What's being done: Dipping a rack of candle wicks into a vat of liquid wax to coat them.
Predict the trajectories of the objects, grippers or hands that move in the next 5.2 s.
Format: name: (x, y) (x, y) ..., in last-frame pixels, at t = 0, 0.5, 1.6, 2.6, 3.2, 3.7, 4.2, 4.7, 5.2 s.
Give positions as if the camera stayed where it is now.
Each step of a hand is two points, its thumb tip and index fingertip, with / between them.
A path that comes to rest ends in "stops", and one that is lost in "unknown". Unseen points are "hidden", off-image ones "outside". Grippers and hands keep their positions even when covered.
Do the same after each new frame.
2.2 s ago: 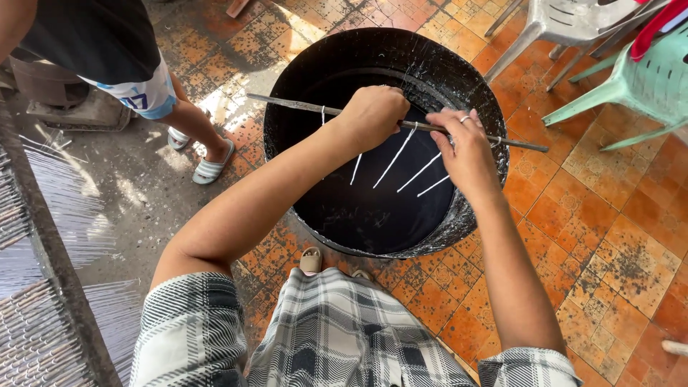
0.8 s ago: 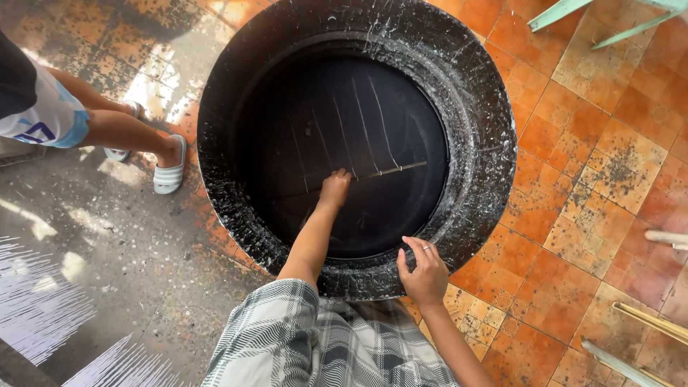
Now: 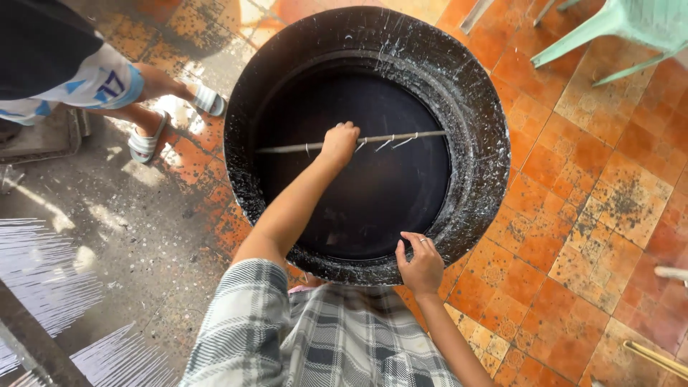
wooden stick with white candle wicks: (351, 141) (388, 86) (416, 135) (357, 196) (379, 137) (382, 111) (375, 139) (394, 194) (388, 224)
left hand: (350, 140)/(352, 137) (392, 91)/(390, 87) (411, 131)/(413, 138) (354, 196)/(355, 192) (374, 142)/(374, 137) (365, 103)/(373, 119) (368, 142)/(374, 139) (390, 189)/(397, 193) (384, 216)/(391, 221)
right hand: (401, 241)/(401, 236) (402, 256)/(405, 247) (399, 261)/(406, 250) (402, 246)/(404, 244) (400, 253)/(404, 248) (398, 258)/(403, 250) (432, 211)/(429, 202) (412, 210)/(411, 193) (408, 232)/(408, 215)

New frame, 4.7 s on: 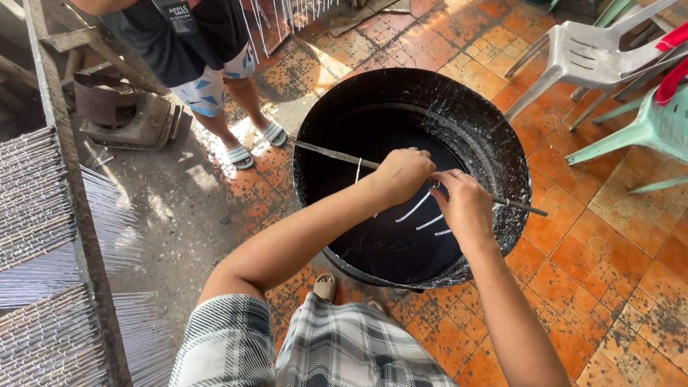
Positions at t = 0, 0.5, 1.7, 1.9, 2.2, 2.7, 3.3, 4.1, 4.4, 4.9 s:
wooden stick with white candle wicks: (419, 177) (410, 205) (418, 166) (420, 167) (423, 180) (416, 224) (395, 182) (393, 169) (398, 156) (427, 115)
left hand: (417, 173)/(422, 179) (408, 199)/(413, 204) (409, 171)/(414, 164) (412, 172)/(416, 164) (416, 184)/(418, 178) (406, 219)/(410, 223) (392, 182)/(391, 182) (383, 166)/(387, 168) (398, 154)/(400, 153) (424, 110)/(427, 116)
right hand: (432, 192)/(433, 178) (426, 214)/(428, 198) (420, 251)/(425, 247) (420, 251)/(426, 247) (419, 253)/(424, 249) (415, 253)/(419, 268) (417, 244)/(416, 251) (415, 236)/(414, 241) (415, 245)/(416, 251) (418, 250)/(418, 260)

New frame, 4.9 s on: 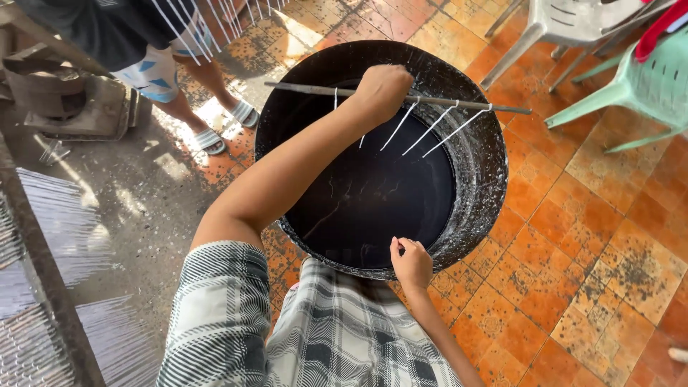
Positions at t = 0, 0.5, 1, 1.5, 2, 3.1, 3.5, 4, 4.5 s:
wooden stick with white candle wicks: (398, 97) (414, 111) (417, 134) (414, 131) (398, 134) (395, 184) (407, 182) (388, 162) (375, 143)
left hand: (394, 92)/(397, 98) (402, 91)/(408, 112) (410, 112)/(411, 130) (385, 108)/(405, 131) (368, 112)/(394, 136) (390, 176)/(397, 180) (414, 197)/(414, 183) (359, 236)/(357, 234) (365, 233)/(355, 245)
right hand: (395, 241)/(396, 250) (395, 246)/(395, 247) (386, 255)/(394, 251) (388, 254)/(396, 248) (389, 253)/(395, 250) (422, 199)/(420, 185) (424, 183)/(422, 172) (416, 167)/(412, 159) (400, 147)/(397, 142)

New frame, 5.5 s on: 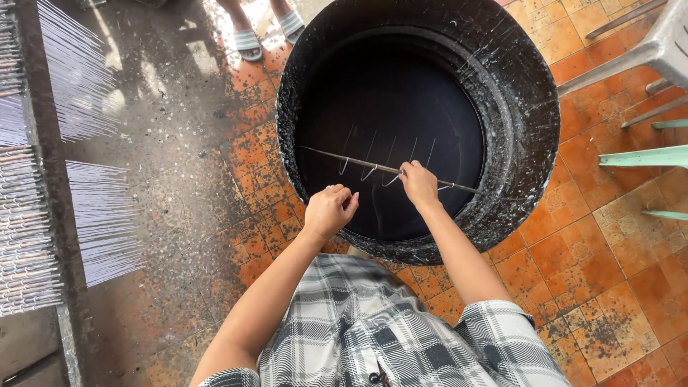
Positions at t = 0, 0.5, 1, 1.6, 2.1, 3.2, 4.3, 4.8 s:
wooden stick with white candle wicks: (389, 170) (401, 138) (444, 94) (473, 74) (458, 89) (413, 126) (400, 139) (427, 98)
left hand: (357, 198)/(346, 207) (356, 199)/(346, 207) (354, 197)/(342, 208) (355, 196)/(342, 208) (355, 196)/(342, 207) (348, 193)/(350, 187) stops
right hand: (402, 177)/(402, 174) (424, 152)/(425, 147) (471, 115)/(481, 107) (506, 100)/(520, 91) (486, 111)/(498, 106) (433, 139)/(438, 136) (418, 152)/(422, 148) (453, 116)/(462, 114)

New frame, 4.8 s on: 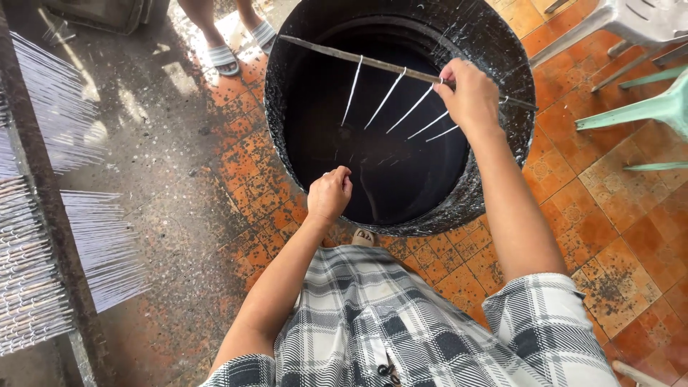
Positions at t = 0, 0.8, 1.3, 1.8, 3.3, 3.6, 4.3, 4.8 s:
wooden stick with white candle wicks: (409, 73) (416, 94) (419, 107) (420, 103) (427, 107) (429, 102) (425, 125) (412, 162)
left hand: (345, 178)/(347, 175) (345, 179)/(348, 176) (346, 180)/(349, 177) (347, 181)/(350, 178) (347, 185)/(345, 188) (349, 186)/(345, 189) (370, 178)/(369, 177) (407, 164)/(410, 151)
right hand: (436, 86)/(443, 82) (445, 105)/(448, 99) (446, 118)/(450, 112) (445, 114)/(448, 108) (449, 119)/(453, 114) (452, 113)/(456, 109) (443, 135)/(449, 129) (428, 170)/(431, 162)

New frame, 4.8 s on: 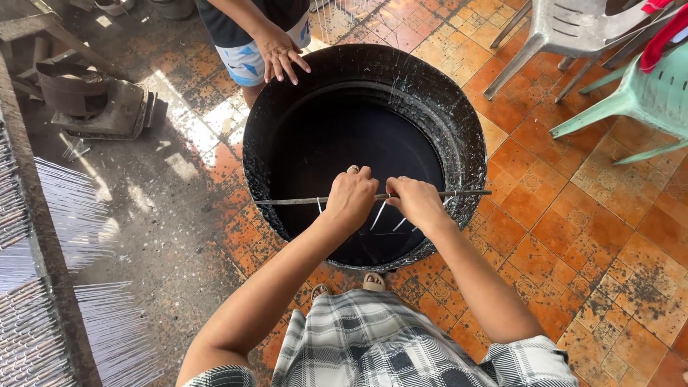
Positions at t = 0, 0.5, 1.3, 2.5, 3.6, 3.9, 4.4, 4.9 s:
wooden stick with white candle wicks: (374, 197) (367, 195) (352, 131) (356, 161) (352, 83) (345, 87) (343, 94) (340, 98)
left hand: (370, 199)/(371, 188) (368, 203)/(369, 192) (349, 130)/(351, 130) (356, 156)/(358, 160) (345, 78)/(352, 88) (340, 82)/(350, 88) (334, 90)/(347, 98) (333, 94)/(344, 100)
right hand: (389, 201)/(390, 193) (386, 200)/(386, 187) (387, 235)/(392, 230) (387, 233)/(392, 236) (390, 236)/(393, 242) stops

